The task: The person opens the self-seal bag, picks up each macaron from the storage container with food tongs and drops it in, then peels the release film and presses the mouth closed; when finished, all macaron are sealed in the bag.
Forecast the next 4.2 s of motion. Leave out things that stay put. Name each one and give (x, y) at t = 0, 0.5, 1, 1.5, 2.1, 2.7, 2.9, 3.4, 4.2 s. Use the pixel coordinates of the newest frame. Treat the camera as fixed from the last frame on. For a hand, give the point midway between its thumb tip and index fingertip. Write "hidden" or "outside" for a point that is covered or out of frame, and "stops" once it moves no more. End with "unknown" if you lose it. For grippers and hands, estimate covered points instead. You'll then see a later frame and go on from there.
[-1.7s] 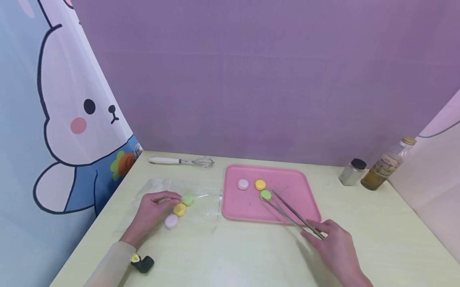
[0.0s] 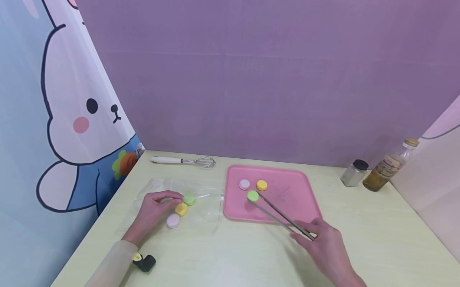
metal food tongs: (285, 219) (256, 228) (237, 226) (224, 227) (224, 226) (224, 226) (232, 227) (257, 222) (291, 215)
green macaron: (253, 196) (221, 209) (200, 211) (188, 215) (186, 219) stops
right hand: (290, 230) (262, 238) (243, 235) (231, 234) (231, 232) (233, 231) (239, 233) (265, 232) (297, 226)

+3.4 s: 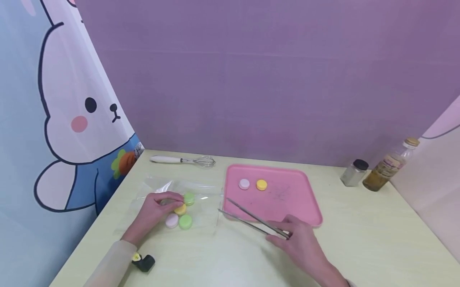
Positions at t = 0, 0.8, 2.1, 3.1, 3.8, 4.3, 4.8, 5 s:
metal food tongs: (257, 222) (291, 215) (285, 205) (279, 214) (252, 224) (240, 223) (232, 221) (229, 220)
yellow macaron: (262, 185) (262, 185) (261, 185) (250, 192) (220, 207) (208, 209) (200, 207) (197, 207)
right hand: (265, 232) (297, 226) (292, 214) (285, 222) (261, 234) (248, 232) (239, 230) (236, 229)

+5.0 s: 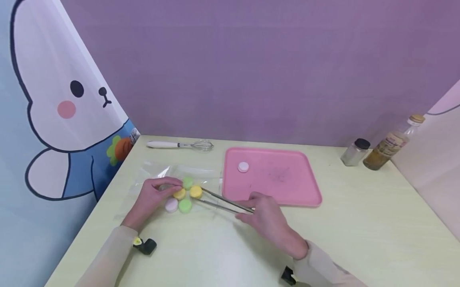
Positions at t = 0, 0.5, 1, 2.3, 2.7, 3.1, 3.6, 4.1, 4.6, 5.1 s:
metal food tongs: (228, 203) (225, 203) (234, 204) (274, 191) (269, 186) (266, 185) (266, 186) (256, 196) (238, 198) (231, 195)
pale purple macaron: (243, 167) (243, 167) (243, 167) (243, 167) (243, 167) (243, 167) (241, 168) (226, 179) (208, 185) (201, 183)
right hand: (235, 212) (231, 211) (241, 212) (280, 199) (276, 196) (271, 193) (272, 196) (263, 205) (245, 207) (237, 203)

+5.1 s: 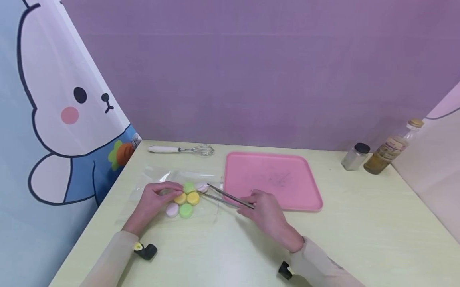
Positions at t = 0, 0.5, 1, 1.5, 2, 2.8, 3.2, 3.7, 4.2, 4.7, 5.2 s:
metal food tongs: (231, 199) (229, 200) (234, 201) (256, 205) (289, 209) (354, 217) (367, 218) (372, 213) stops
right hand: (237, 208) (235, 208) (243, 210) (263, 214) (296, 218) (363, 228) (377, 228) (381, 224) stops

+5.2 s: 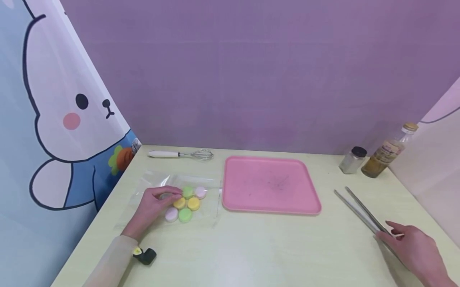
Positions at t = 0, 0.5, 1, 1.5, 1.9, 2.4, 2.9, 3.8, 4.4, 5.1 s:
metal food tongs: (371, 218) (382, 231) stops
clear self-seal bag: (180, 200) (179, 200) (179, 200) (180, 202) (180, 202) (180, 202) (182, 202) (195, 224) (236, 230) (261, 222)
green macaron: (185, 215) (185, 215) (185, 215) (185, 215) (185, 215) (185, 215) (185, 215) (210, 231) (253, 227) (270, 237)
yellow macaron: (193, 203) (193, 203) (193, 203) (193, 203) (193, 203) (193, 203) (193, 203) (209, 217) (239, 217) (256, 236)
pale purple macaron: (201, 192) (201, 192) (201, 192) (201, 192) (201, 192) (201, 192) (201, 192) (207, 204) (229, 208) (245, 234)
left hand: (179, 195) (180, 194) (179, 195) (182, 193) (191, 180) (204, 175) (208, 175) (204, 183) (211, 192) (221, 190)
right hand: (380, 227) (327, 222) (262, 231) (237, 237) (226, 240) (209, 236) (198, 229) (229, 234) (270, 216) (306, 206)

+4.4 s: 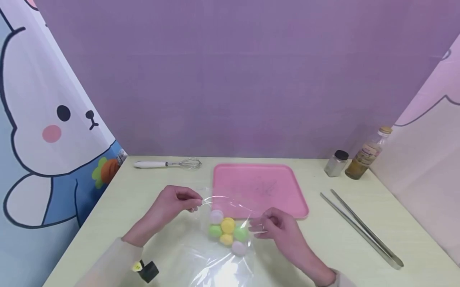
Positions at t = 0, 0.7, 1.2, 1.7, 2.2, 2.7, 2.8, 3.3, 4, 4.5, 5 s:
clear self-seal bag: (225, 238) (248, 227) (254, 228) (257, 226) (256, 227) (259, 223) (259, 224) (259, 222) (260, 223) (255, 227) (254, 228)
green macaron: (242, 234) (257, 242) (264, 248) (267, 247) stops
yellow macaron: (228, 225) (244, 242) (250, 245) (254, 245) (253, 246) (256, 242) stops
pale purple macaron: (217, 216) (233, 241) (239, 250) (243, 249) (244, 251) (247, 246) (247, 247) stops
left hand: (199, 201) (208, 198) (212, 200) (216, 201) (217, 198) (220, 196) (221, 197) (222, 197) (223, 202) (225, 205) (228, 208)
right hand: (259, 221) (291, 210) (306, 209) (304, 207) (302, 206) (308, 204) (307, 205) (304, 204) (311, 186) (245, 189) (233, 187)

